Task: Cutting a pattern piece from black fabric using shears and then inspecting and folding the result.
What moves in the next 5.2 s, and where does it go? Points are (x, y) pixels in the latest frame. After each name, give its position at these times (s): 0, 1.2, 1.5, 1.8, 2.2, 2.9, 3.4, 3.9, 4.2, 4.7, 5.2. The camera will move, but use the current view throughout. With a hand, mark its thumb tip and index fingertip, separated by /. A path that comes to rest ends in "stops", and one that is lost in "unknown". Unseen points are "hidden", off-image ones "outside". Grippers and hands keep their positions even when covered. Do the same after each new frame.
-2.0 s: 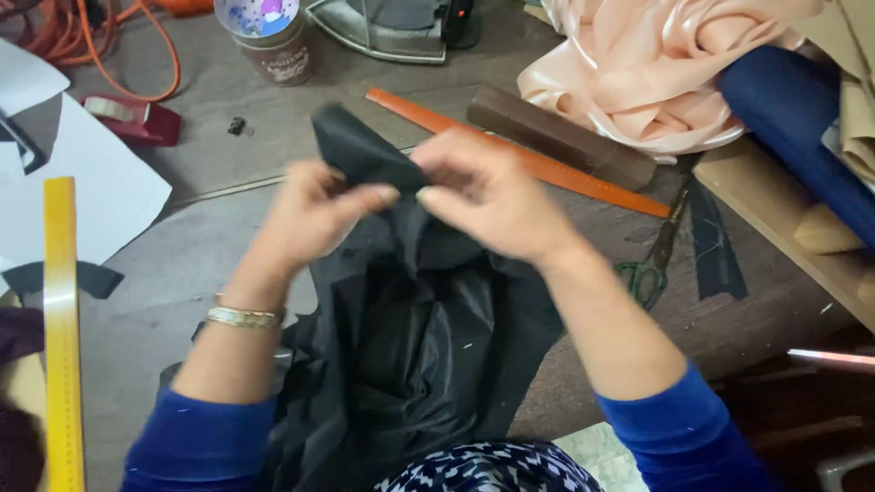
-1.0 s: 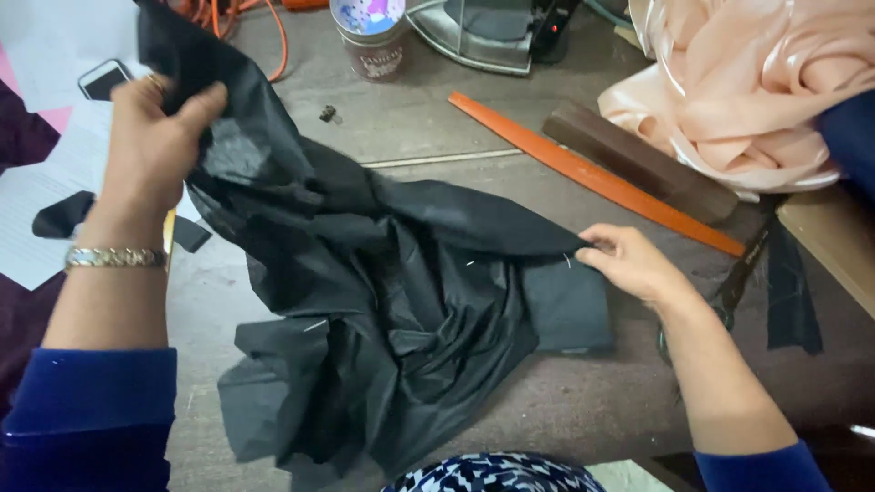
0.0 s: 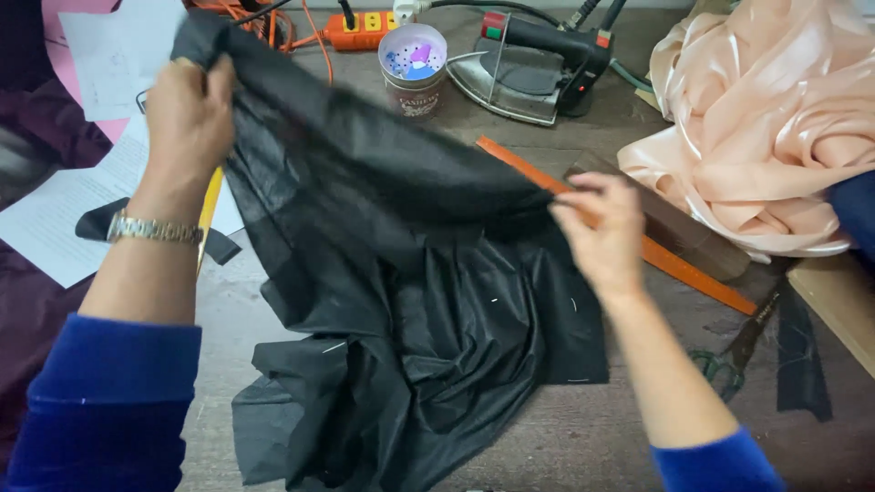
large black fabric piece: (403, 273) (406, 335) (412, 335) (426, 321) (428, 329) (427, 308) (443, 335) (428, 330) (428, 339) (369, 435) outside
left hand: (224, 59)/(211, 98) (393, 325)/(401, 310) (387, 346)/(390, 312) (420, 389)/(427, 344) (413, 307)/(414, 309) (444, 343)/(450, 329) (381, 348)/(382, 335) (392, 357)/(396, 347) (336, 342)/(343, 333) outside outside
right hand: (557, 210)/(558, 206) (504, 376)/(489, 374) (500, 375)/(490, 376) (497, 374)/(487, 377) (464, 418)/(449, 426) (463, 334)/(457, 319) (566, 286)/(563, 288) (488, 316)/(505, 309) (573, 284)/(579, 291) (546, 465)/(546, 473) outside

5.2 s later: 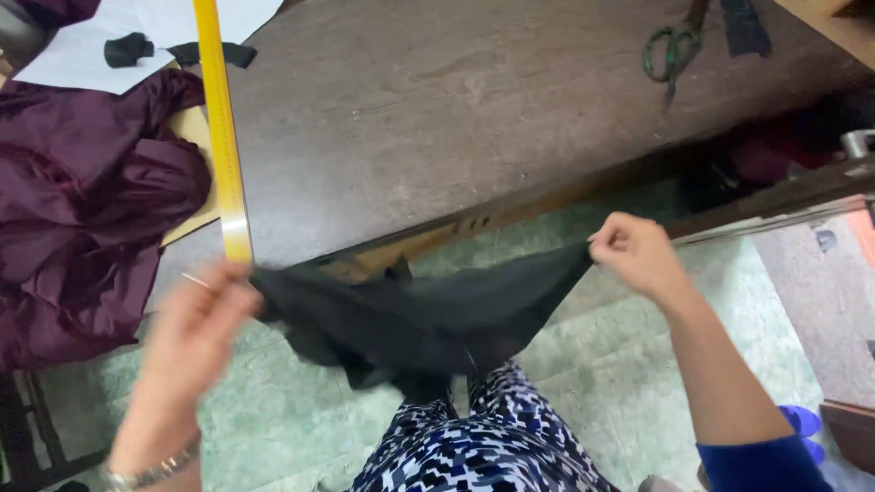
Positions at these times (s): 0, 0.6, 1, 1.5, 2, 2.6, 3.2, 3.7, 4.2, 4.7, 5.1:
large black fabric piece: (417, 321) (422, 236) (518, 245) (427, 216) (415, 236) (512, 216) (543, 224) (543, 266) (526, 288) (573, 323) (507, 263)
left hand: (249, 293)/(252, 269) (234, 106)/(259, 85) (541, 98)/(573, 92) outside (23, 69)/(19, 31) (167, 125)/(162, 123) (195, 262)/(179, 222) (237, 277)/(235, 266) (260, 328)/(257, 313) (97, 363)/(99, 343) (321, 257)/(326, 261)
right hand: (596, 251)/(600, 255) (646, 282)/(621, 266) (575, 261)/(536, 256) (583, 251)/(574, 269) (772, 283)/(736, 275) (833, 171)/(854, 174) outside (844, 192)/(858, 151) (793, 225)/(779, 203) outside (693, 192)/(701, 194)

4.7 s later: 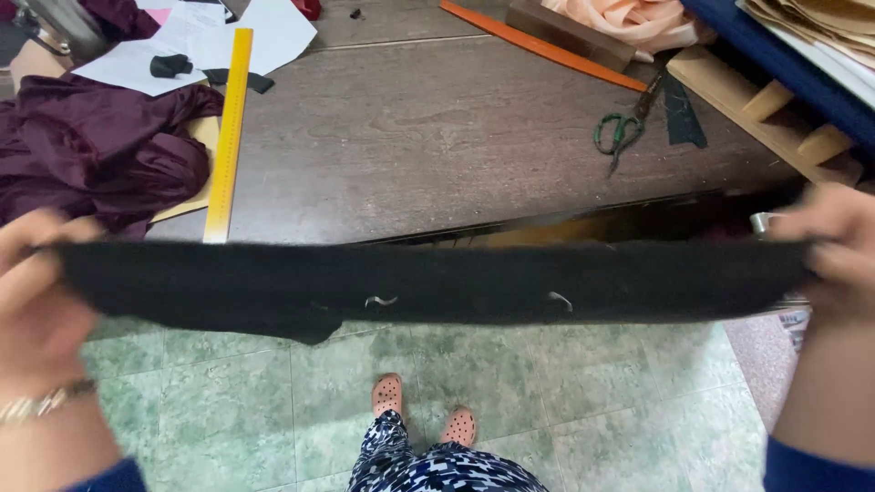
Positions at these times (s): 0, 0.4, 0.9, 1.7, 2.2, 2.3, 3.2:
large black fabric piece: (431, 283) (420, 257) (422, 232) (434, 285) (412, 258) (418, 253) (381, 244)
left hand: (59, 260)/(66, 246) (267, 227)/(270, 231) (431, 280)/(434, 265) (425, 275)/(440, 273) (323, 210)/(328, 208) (323, 199)/(328, 191) (399, 198)/(410, 189)
right hand: (813, 252)/(834, 271) (579, 222)/(586, 225) (444, 279)/(450, 274) (473, 292)/(427, 235) (537, 219)/(536, 212) (565, 197)/(563, 197) (416, 231)/(393, 179)

